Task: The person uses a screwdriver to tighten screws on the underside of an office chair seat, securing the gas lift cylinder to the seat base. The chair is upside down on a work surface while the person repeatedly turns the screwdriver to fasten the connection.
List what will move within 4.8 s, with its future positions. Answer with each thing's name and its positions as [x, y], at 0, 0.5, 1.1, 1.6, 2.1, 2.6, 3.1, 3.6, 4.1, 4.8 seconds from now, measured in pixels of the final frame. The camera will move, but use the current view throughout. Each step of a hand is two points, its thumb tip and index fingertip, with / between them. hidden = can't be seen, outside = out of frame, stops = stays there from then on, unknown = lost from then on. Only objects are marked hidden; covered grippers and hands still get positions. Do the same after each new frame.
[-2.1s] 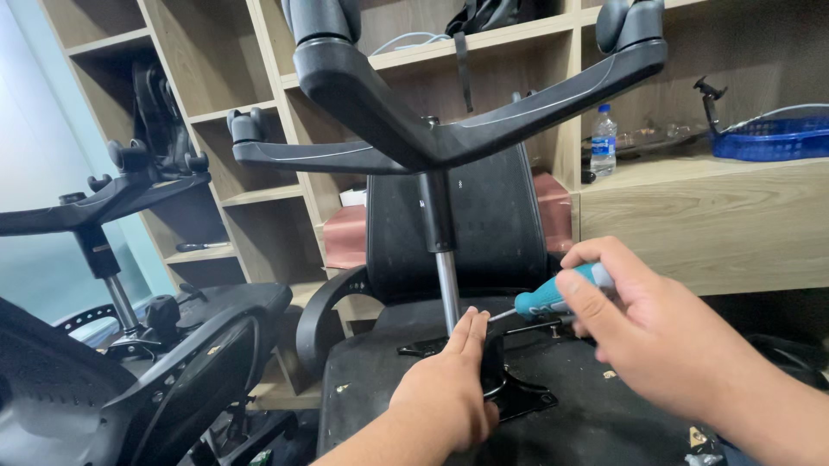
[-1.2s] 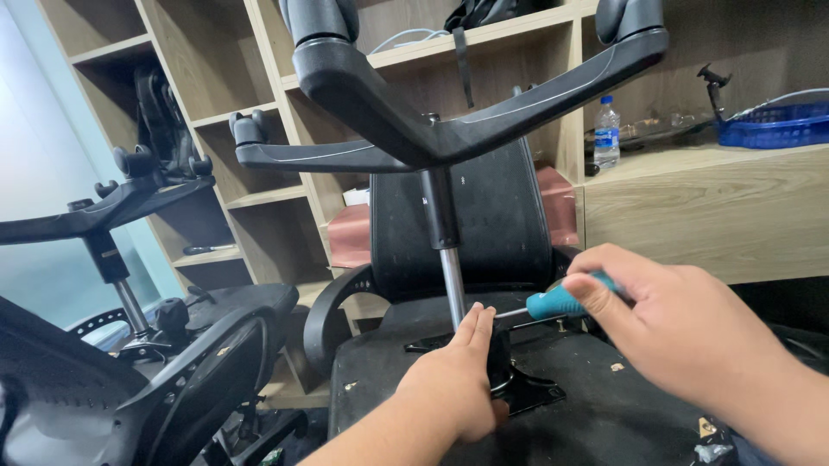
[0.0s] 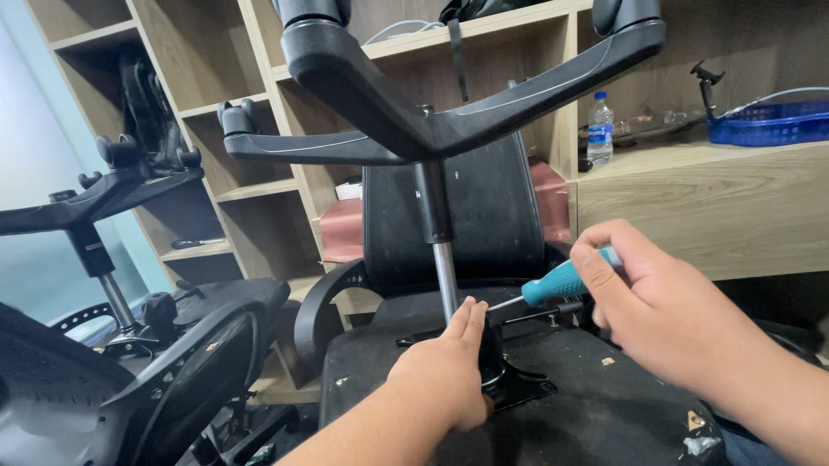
left hand: [467, 411]/[473, 301] [472, 409]/[472, 301] [477, 410]/[470, 302] [477, 408]/[469, 301] [472, 411]/[470, 301] [471, 409]/[471, 300] [480, 400]/[469, 297] [497, 397]/[469, 295] [507, 388]/[472, 293] [505, 363]/[477, 292]
right hand: [579, 267]/[579, 262] [580, 274]/[582, 271] [573, 283]/[568, 237] [570, 276]/[569, 241] [582, 264]/[581, 267] [586, 269]/[577, 269] [567, 247]/[563, 249] [550, 269]/[551, 256] [541, 278]/[547, 250] [545, 248]/[549, 257]

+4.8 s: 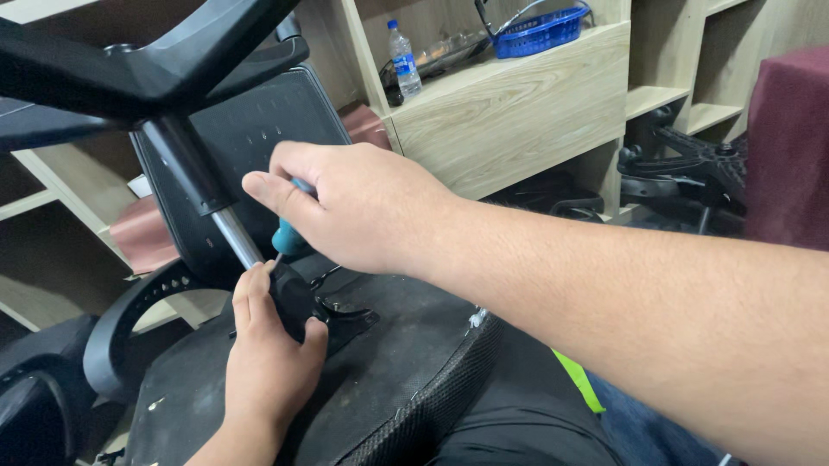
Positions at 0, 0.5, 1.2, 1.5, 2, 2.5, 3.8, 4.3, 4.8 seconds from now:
teal-handled screwdriver: [289, 234] [285, 236] [279, 222] [285, 236] [282, 204] [276, 233] [277, 213] [274, 233] [275, 224]
right hand: [267, 193]/[293, 201] [269, 199]/[287, 192] [270, 218]/[235, 165] [294, 212]/[290, 198] [263, 218]/[257, 172] [251, 185]/[246, 160] [275, 208]/[268, 166] [239, 193]/[263, 189] [261, 212]/[281, 185]

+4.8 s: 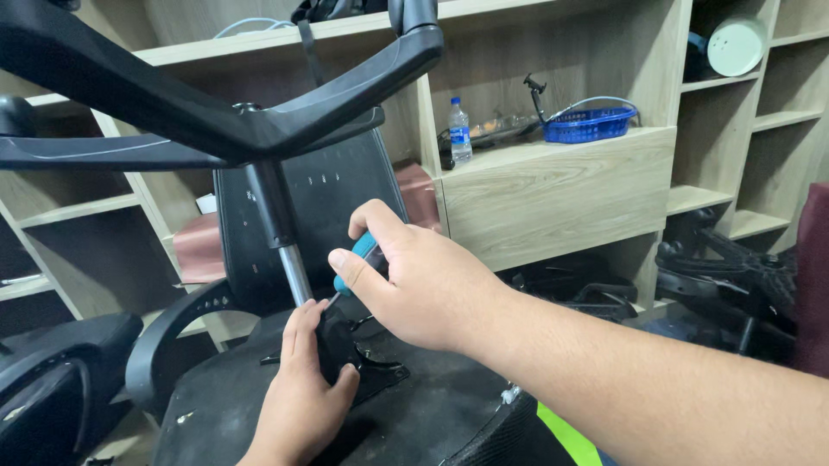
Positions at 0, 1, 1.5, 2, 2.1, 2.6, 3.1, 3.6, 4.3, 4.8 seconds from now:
teal-handled screwdriver: [350, 273] [351, 276] [349, 283] [352, 281] [348, 279] [349, 286] [347, 276] [347, 272] [371, 278] [369, 274]
left hand: [356, 366]/[322, 296] [356, 373]/[315, 298] [356, 373]/[316, 296] [356, 375]/[315, 298] [355, 374]/[315, 298] [357, 374]/[315, 297] [353, 395]/[309, 307] [340, 421]/[309, 312] [323, 371]/[325, 298] [325, 393]/[322, 302]
right hand: [343, 262]/[359, 240] [366, 262]/[366, 229] [352, 261]/[363, 238] [362, 255]/[364, 251] [352, 270]/[342, 234] [339, 265]/[363, 257] [355, 279]/[359, 240] [359, 260]/[368, 223] [394, 258]/[400, 261] [394, 258]/[399, 243]

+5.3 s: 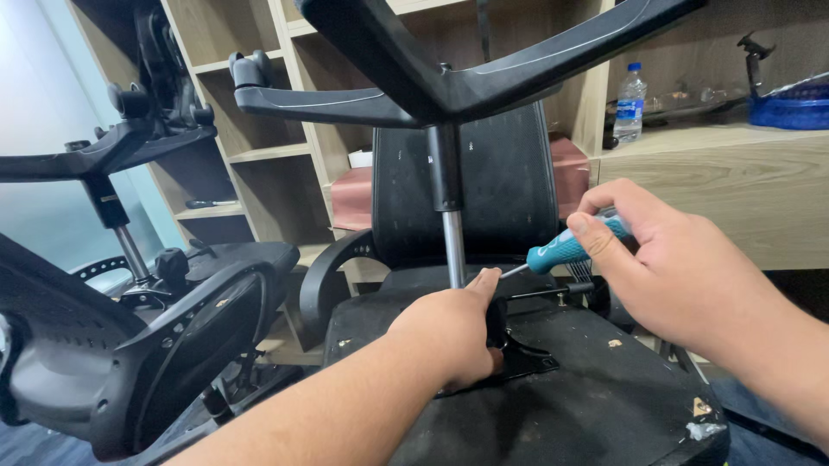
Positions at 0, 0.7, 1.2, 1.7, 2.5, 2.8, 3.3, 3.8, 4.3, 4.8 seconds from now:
left hand: [494, 365]/[489, 263] [488, 366]/[493, 266] [484, 360]/[491, 270] [481, 356]/[494, 263] [470, 357]/[486, 267] [477, 363]/[488, 267] [480, 355]/[485, 263] [484, 361]/[486, 260] stops
right hand: [591, 243]/[595, 235] [583, 250]/[578, 214] [586, 244]/[582, 240] [594, 242]/[589, 240] [597, 246]/[592, 235] [591, 252]/[592, 234] [587, 241]/[588, 234] [577, 235]/[577, 222] [573, 258]/[572, 221] [593, 245]/[577, 239]

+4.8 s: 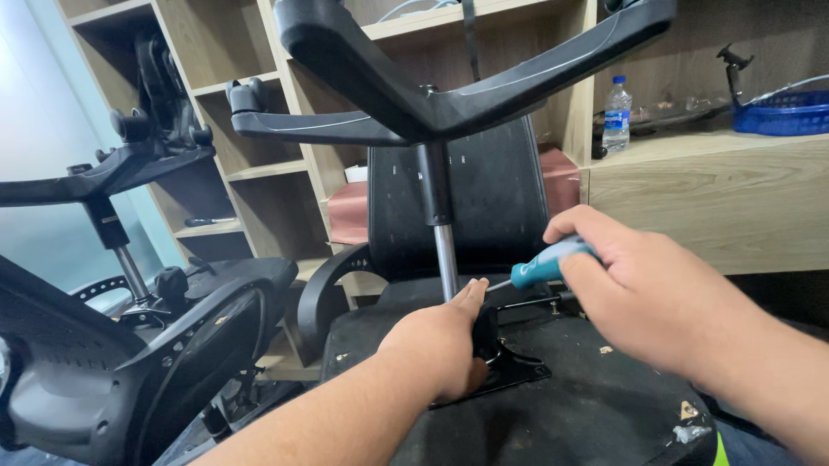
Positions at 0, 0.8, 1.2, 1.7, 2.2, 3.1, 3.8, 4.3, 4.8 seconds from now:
teal-handled screwdriver: [539, 268] [532, 267] [535, 267] [537, 264] [538, 261] [539, 257] [535, 251] [553, 258] [545, 260]
left hand: [474, 373]/[475, 279] [474, 379]/[475, 279] [471, 382]/[472, 282] [476, 383]/[471, 279] [472, 384]/[472, 278] [488, 376]/[477, 273] [508, 352]/[470, 273] [497, 353]/[469, 267] [494, 356]/[463, 263]
right hand: [573, 258]/[559, 251] [557, 255]/[560, 244] [566, 258]/[566, 255] [559, 251]/[562, 239] [555, 269]/[542, 229] [556, 234]/[558, 206] [534, 263]/[526, 220] [546, 252]/[531, 214] [549, 244]/[535, 210]

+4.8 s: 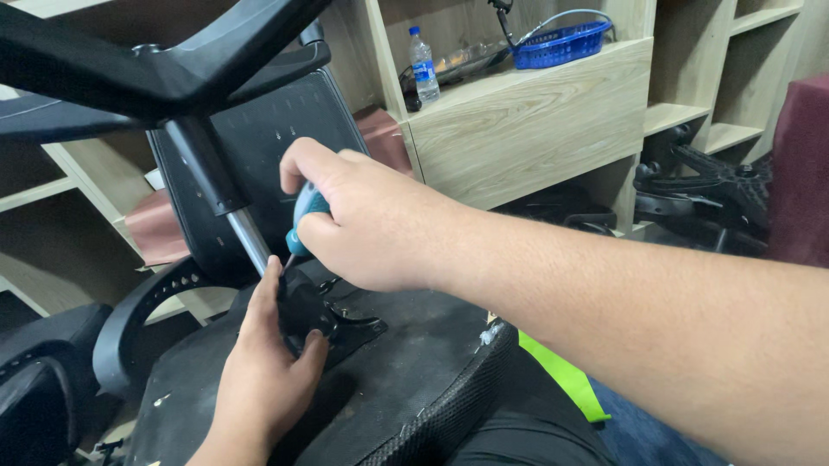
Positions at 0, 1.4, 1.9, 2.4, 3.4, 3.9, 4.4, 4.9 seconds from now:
right hand: [292, 212]/[277, 180] [284, 226]/[279, 186] [324, 234]/[316, 204] [291, 213]/[296, 209] [283, 197]/[305, 214] [279, 208]/[289, 211] [280, 223]/[293, 216] [292, 229]/[264, 180]

